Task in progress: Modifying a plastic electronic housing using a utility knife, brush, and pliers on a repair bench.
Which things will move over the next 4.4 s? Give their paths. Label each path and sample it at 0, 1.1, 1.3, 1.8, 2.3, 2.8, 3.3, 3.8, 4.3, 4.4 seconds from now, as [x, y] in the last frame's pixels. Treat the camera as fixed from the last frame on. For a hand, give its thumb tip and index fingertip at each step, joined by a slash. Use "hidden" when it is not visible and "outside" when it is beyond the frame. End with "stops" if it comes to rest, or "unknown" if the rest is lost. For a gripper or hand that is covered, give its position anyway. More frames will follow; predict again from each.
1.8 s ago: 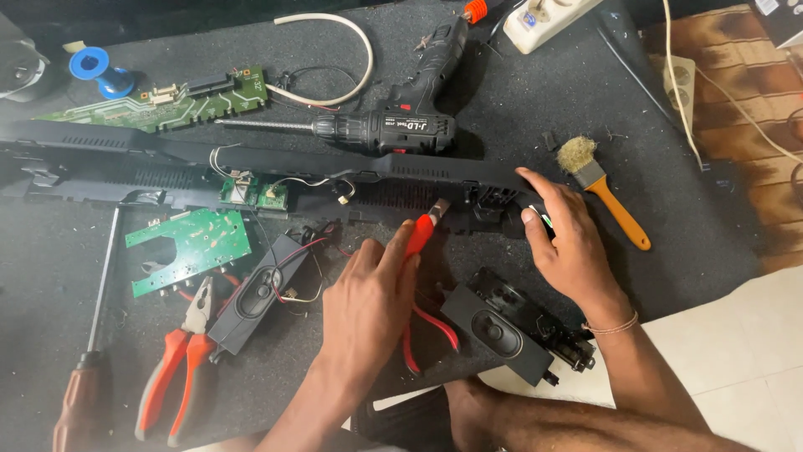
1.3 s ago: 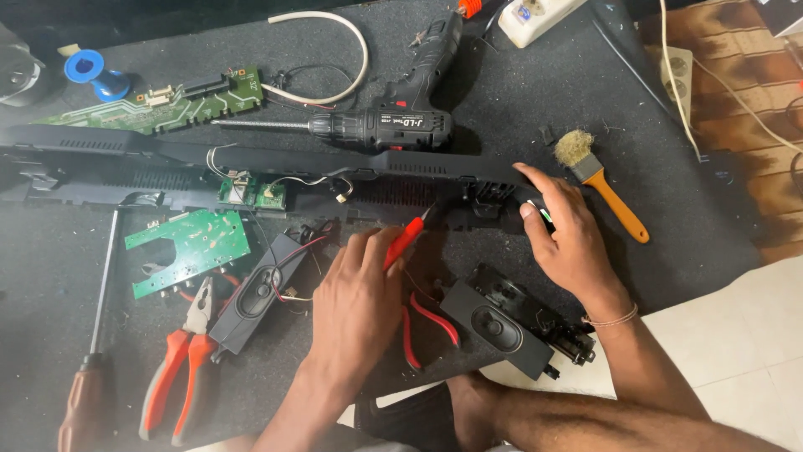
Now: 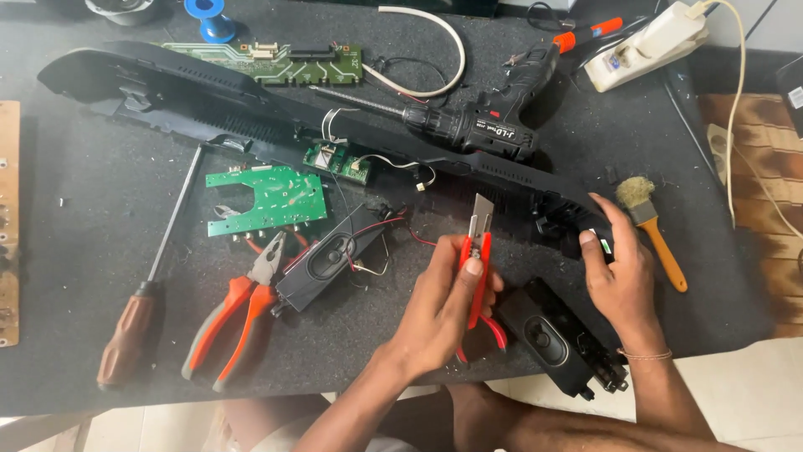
red utility knife: [476, 264] [478, 267] [484, 270] [467, 258] [476, 246] [481, 250] [489, 253] stops
long black plastic housing: [330, 144] [330, 145] [331, 146] [337, 146] [345, 148] stops
left hand: [475, 264]/[489, 253] [490, 263]/[479, 294] [495, 267]/[476, 301] [484, 279]/[453, 268] [484, 246]/[482, 232] [488, 252]/[482, 238] [495, 258]/[489, 240] [492, 250]/[483, 233] stops

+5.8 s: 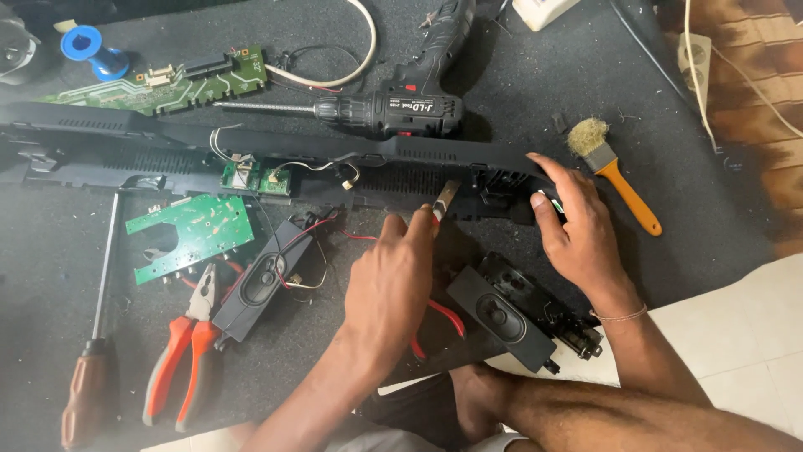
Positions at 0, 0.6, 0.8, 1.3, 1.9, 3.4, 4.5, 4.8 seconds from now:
red utility knife: [428, 234] [433, 233] [422, 231] [432, 234] [428, 228] [426, 223] [446, 227] [440, 229]
left hand: [433, 236]/[426, 214] [435, 237]/[427, 219] [427, 229]/[421, 215] [436, 239]/[428, 223] [436, 227]/[427, 216] [428, 220]/[422, 215] [453, 231]/[446, 225] [448, 233]/[441, 226]

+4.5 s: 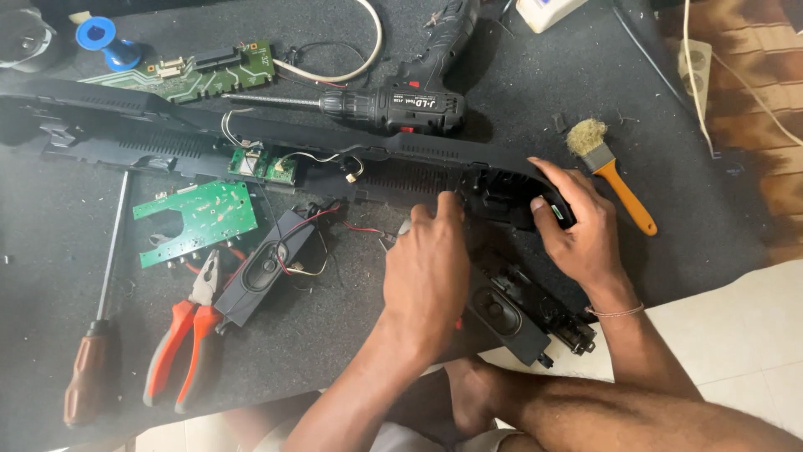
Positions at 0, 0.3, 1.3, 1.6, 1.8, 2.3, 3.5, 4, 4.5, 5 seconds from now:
red utility knife: [447, 222] [441, 224] [430, 225] [418, 207] [417, 216] [405, 200] [415, 216] [410, 208] [409, 215] [409, 206]
left hand: [454, 226]/[446, 220] [449, 228]/[442, 221] [441, 226]/[434, 220] [424, 208]/[425, 203] [423, 206]/[425, 207] [413, 194]/[417, 194] [422, 207]/[433, 208] [418, 206]/[424, 206] [421, 207]/[429, 204] [419, 200]/[418, 200]

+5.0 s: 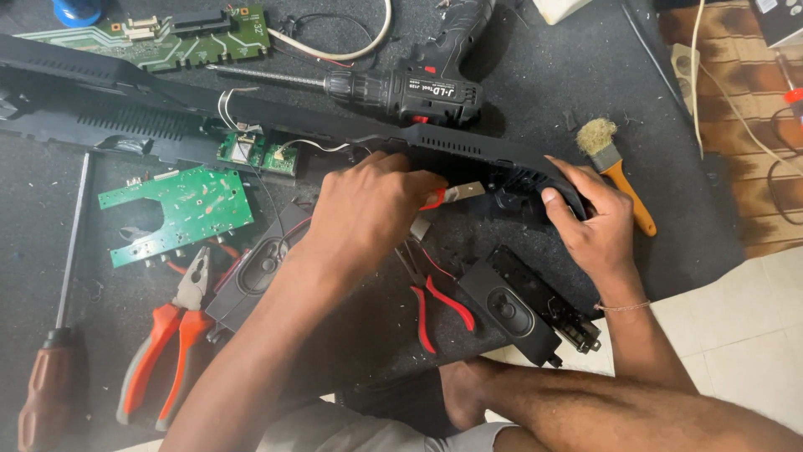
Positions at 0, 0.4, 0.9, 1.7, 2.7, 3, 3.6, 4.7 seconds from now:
long black plastic housing: [261, 138] [260, 137] [261, 137] [261, 138] [260, 138] [260, 137] [261, 137] [278, 126]
right hand: [547, 189]/[547, 161] [545, 190]/[547, 161] [547, 188]/[546, 160] [546, 189]/[548, 160] [547, 189]/[547, 161] [545, 187]/[548, 161] [547, 188]/[546, 162] [570, 168]/[571, 150]

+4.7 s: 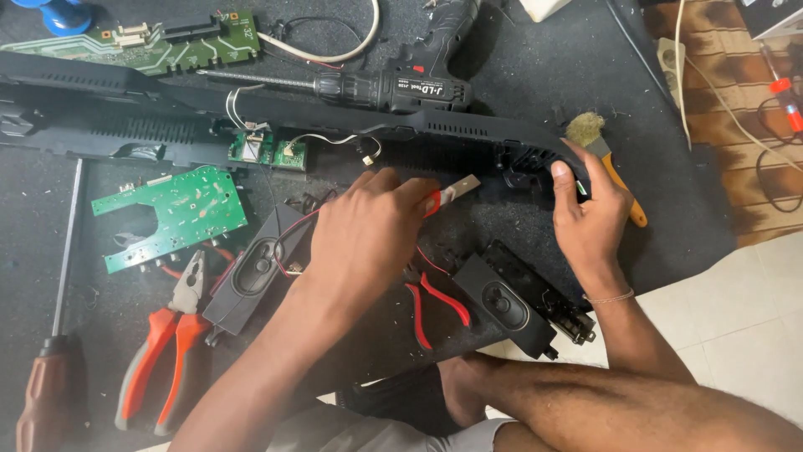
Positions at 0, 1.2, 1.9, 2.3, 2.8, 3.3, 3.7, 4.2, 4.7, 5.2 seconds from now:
red utility knife: [424, 206] [424, 275] [430, 277] [430, 277] [435, 287] [430, 288] [428, 290] [440, 296] [432, 294] [432, 295]
long black plastic housing: [270, 129] [250, 138] [260, 138] [255, 132] [232, 132] [229, 137] [230, 139] [231, 142] [234, 138] [226, 141]
left hand: [430, 203]/[428, 195] [430, 290]/[420, 251] [432, 297]/[428, 258] [436, 298]/[426, 256] [440, 315]/[427, 269] [436, 317]/[418, 274] [431, 317]/[415, 273] [443, 325]/[431, 280] [434, 321]/[418, 277] [435, 319]/[418, 278]
right hand: [559, 162]/[559, 144] [541, 191]/[533, 172] [551, 203]/[542, 181] [552, 192]/[544, 168] [542, 201]/[538, 173] [538, 206]/[533, 178] [534, 212]/[527, 183] [533, 217]/[526, 188] stops

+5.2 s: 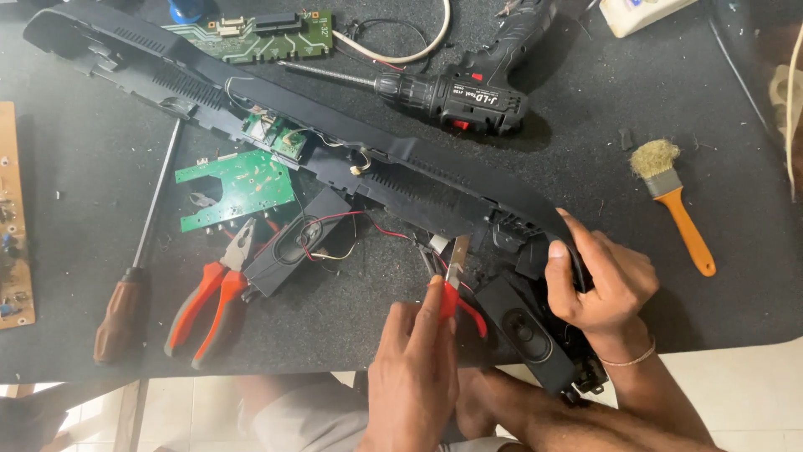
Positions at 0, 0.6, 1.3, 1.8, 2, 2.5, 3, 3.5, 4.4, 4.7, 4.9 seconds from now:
red utility knife: [448, 300] [453, 302] [448, 301] [381, 270] [368, 240] [375, 223] [383, 212] [382, 205] [389, 196] stops
left hand: [447, 324]/[437, 281] [455, 329]/[446, 285] [450, 324]/[440, 281] [396, 296]/[417, 256] [386, 265]/[407, 243] [387, 242]/[413, 226] [395, 234]/[416, 214] [400, 232]/[417, 207] [407, 219]/[421, 197] [409, 222]/[419, 195] [406, 230]/[424, 201]
right hand: [563, 240]/[563, 213] [561, 242]/[565, 212] [557, 241]/[561, 212] [554, 235]/[559, 206] [555, 228]/[555, 202] [552, 225]/[555, 200] [551, 224]/[552, 199] stops

